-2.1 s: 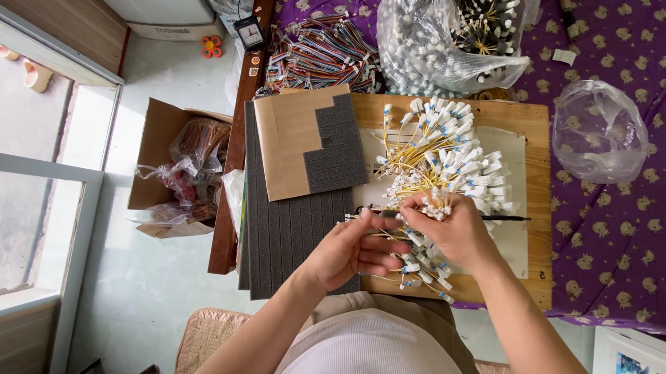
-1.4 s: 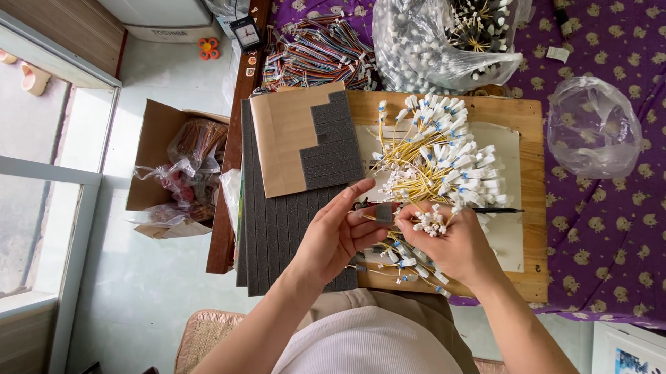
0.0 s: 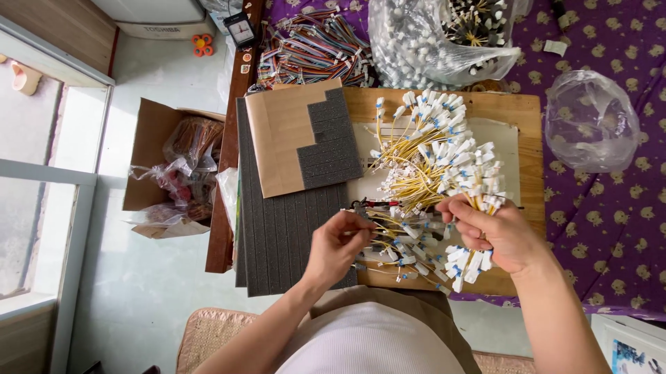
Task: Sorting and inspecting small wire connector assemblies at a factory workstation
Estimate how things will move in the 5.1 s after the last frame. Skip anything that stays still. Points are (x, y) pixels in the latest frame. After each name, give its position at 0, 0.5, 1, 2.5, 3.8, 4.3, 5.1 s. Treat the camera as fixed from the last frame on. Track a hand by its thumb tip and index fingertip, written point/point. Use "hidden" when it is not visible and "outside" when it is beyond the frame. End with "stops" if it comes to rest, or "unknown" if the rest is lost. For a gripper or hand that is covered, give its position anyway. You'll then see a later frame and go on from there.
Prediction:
bundle of yellow wires with white connectors: (477, 231) (401, 205) (401, 201) (418, 211) (420, 211) (428, 210) (435, 221)
small gray foam pad: (308, 153) (308, 153) (300, 147) (379, 215) (383, 213) (386, 214) (380, 213)
yellow wire with white connectors: hidden hidden (378, 201) (380, 211) (381, 210) (383, 213) (377, 216)
left hand: (369, 234)/(368, 228) (364, 228)/(365, 223) (303, 155)/(288, 137) (381, 222)/(372, 231) (386, 215)/(375, 229) (382, 215)/(394, 242) (358, 194)/(376, 183)
right hand: (453, 204)/(441, 208) (380, 204)/(388, 212) (381, 208)/(382, 188) (396, 206)/(401, 219) (398, 208)/(400, 215) (403, 204)/(406, 209) (400, 214)/(400, 214)

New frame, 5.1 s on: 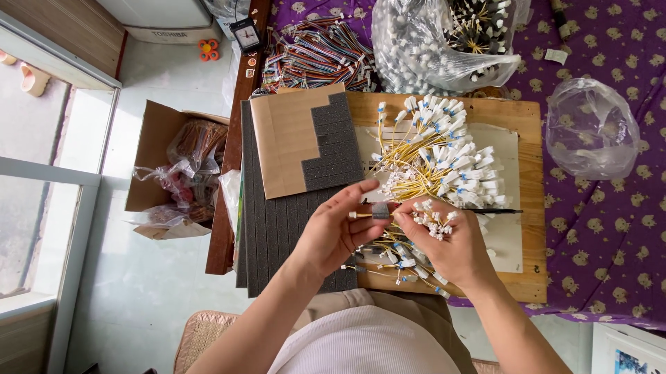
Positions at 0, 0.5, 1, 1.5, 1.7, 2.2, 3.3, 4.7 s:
bundle of yellow wires with white connectors: (434, 220) (440, 214) (475, 254) (431, 249) (413, 245) (416, 218) (410, 206) (417, 212)
small gray foam pad: (312, 164) (312, 164) (312, 164) (312, 164) (312, 164) (312, 164) (312, 170) (377, 217)
yellow wire with white connectors: (377, 215) (382, 220) (402, 220) hidden hidden hidden hidden hidden
left hand: (358, 193)/(376, 184) (389, 230)/(383, 181) (377, 228)/(377, 227) (373, 229)/(375, 221) (388, 227)/(387, 216) (368, 213)/(369, 222) (326, 173)/(306, 171) (386, 213)/(377, 222)
right hand: (399, 213)/(399, 214) (399, 213)/(401, 214) (456, 236)/(433, 226) (409, 236)/(393, 235) (389, 235)/(379, 247) (386, 222)/(390, 229) (390, 211)/(388, 204) (392, 217)/(387, 205)

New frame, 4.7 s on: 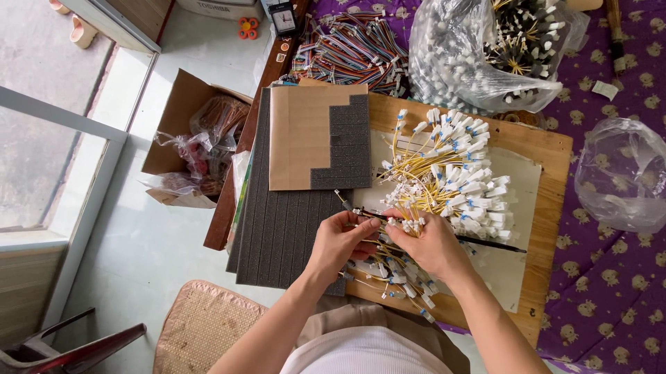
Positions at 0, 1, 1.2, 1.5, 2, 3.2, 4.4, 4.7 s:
bundle of yellow wires with white connectors: (413, 225) (433, 235) (431, 232) (432, 232) (430, 243) (468, 255) (413, 217) (419, 219)
small gray foam pad: (371, 222) (382, 228) (385, 233) (383, 237) (378, 237) hidden hidden hidden
small gray foam pad: (321, 173) (321, 173) (321, 173) (321, 173) (321, 173) (321, 173) (318, 178) (342, 226)
yellow wire with white connectors: (379, 219) (380, 234) (382, 235) (382, 239) (385, 237) (402, 249) hidden hidden
left hand: (380, 220)/(371, 227) (353, 203)/(368, 187) (382, 240)/(375, 186) (387, 254)/(376, 195) (372, 225)/(358, 196) (388, 251)/(389, 241) (332, 184)/(310, 176) (350, 231)/(345, 222)
right hand: (386, 225)/(384, 212) (400, 235)/(399, 233) (400, 232)/(401, 233) (397, 236)/(403, 240) (393, 245)/(391, 245) (439, 240)/(429, 239) (385, 220)/(389, 219) (388, 220)/(385, 214)

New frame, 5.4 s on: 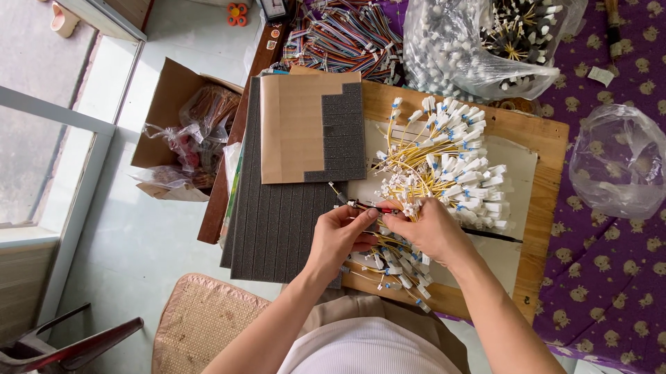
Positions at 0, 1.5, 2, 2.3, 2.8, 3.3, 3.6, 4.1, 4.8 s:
small gray foam pad: (314, 177) (314, 177) (314, 177) (314, 177) (314, 177) (316, 176) (312, 191) (372, 211) (374, 214)
left hand: (377, 211)/(372, 219) (383, 230)/(380, 201) (375, 212)/(368, 204) (369, 204)/(375, 198) (346, 199)/(350, 205) (326, 184)/(308, 185) (325, 203)/(321, 183) (368, 217)/(341, 179) (362, 222)/(375, 237)
right hand: (382, 214)/(377, 206) (386, 228)/(385, 229) (393, 211)/(399, 228) (390, 208)/(385, 207) (379, 210)/(383, 202) (382, 205)/(382, 205) (382, 210)/(382, 204) (379, 208)/(380, 208) (388, 215)/(388, 212)

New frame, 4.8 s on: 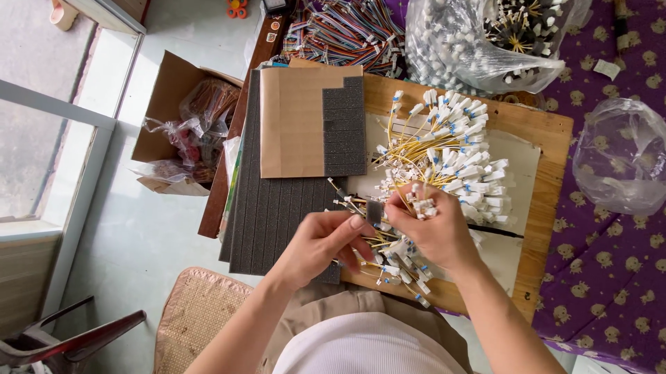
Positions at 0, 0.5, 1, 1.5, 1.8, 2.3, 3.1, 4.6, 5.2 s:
bundle of yellow wires with white connectors: (421, 206) (428, 211) (425, 214) (431, 214) (399, 224) (402, 204) (404, 209) (406, 210) (426, 214)
small gray foam pad: (333, 93) (333, 93) (333, 93) (333, 93) (333, 93) (333, 93) (332, 96) (371, 208) (379, 212)
yellow wire with white connectors: hidden hidden hidden hidden hidden (369, 199) (372, 201) (374, 203) (378, 213)
left hand: (362, 220)/(375, 234) (381, 227)/(379, 193) (372, 222)/(368, 180) (367, 227)/(371, 218) (365, 195)/(364, 191) (348, 185)/(352, 194) (338, 107)/(316, 96) (378, 204)/(359, 210) (384, 229)/(385, 194)
right hand: (388, 213)/(389, 210) (390, 219)/(390, 211) (387, 218)/(387, 216) (402, 204)/(393, 197) (385, 223)/(377, 213) (380, 205)/(380, 197) (387, 211)/(382, 204) (390, 217)/(385, 206) (390, 215)/(390, 213)

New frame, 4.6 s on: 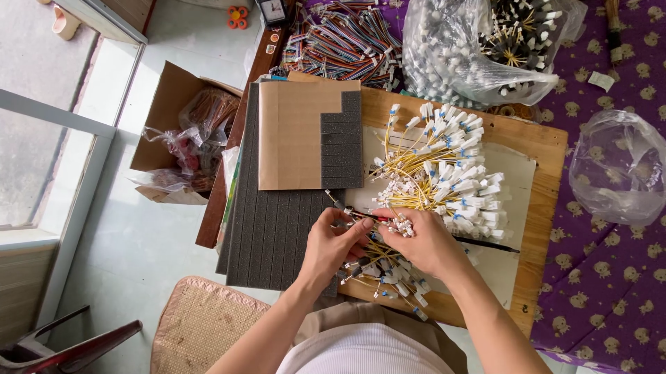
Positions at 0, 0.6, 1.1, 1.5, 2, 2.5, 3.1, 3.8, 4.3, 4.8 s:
bundle of yellow wires with white connectors: (402, 225) (421, 231) (414, 232) (420, 231) (420, 246) (429, 240) (408, 217) (400, 219) stops
small gray foam pad: (365, 225) (372, 233) (374, 233) (379, 239) (367, 217) hidden hidden hidden hidden hidden
small gray foam pad: (331, 118) (331, 118) (331, 118) (331, 118) (331, 118) (331, 118) (331, 118) (333, 116) (326, 124) (363, 224)
yellow wire with white connectors: (369, 218) (373, 230) (373, 231) (373, 239) (366, 216) (374, 250) hidden hidden hidden hidden
left hand: (373, 220)/(355, 224) (379, 246)/(381, 210) (367, 231)/(369, 194) (377, 248)/(372, 201) (335, 204)/(325, 188) (352, 247)/(356, 242) (347, 200)/(343, 207) (339, 125)/(326, 116) (334, 137)/(317, 134) (365, 227)/(365, 230)
right hand: (386, 233)/(381, 221) (385, 232)/(385, 230) (384, 237)/(382, 241) (383, 235)/(382, 235) (395, 252)/(380, 231) (407, 239)/(389, 222) (379, 225)/(376, 218) (379, 218)/(376, 208) stops

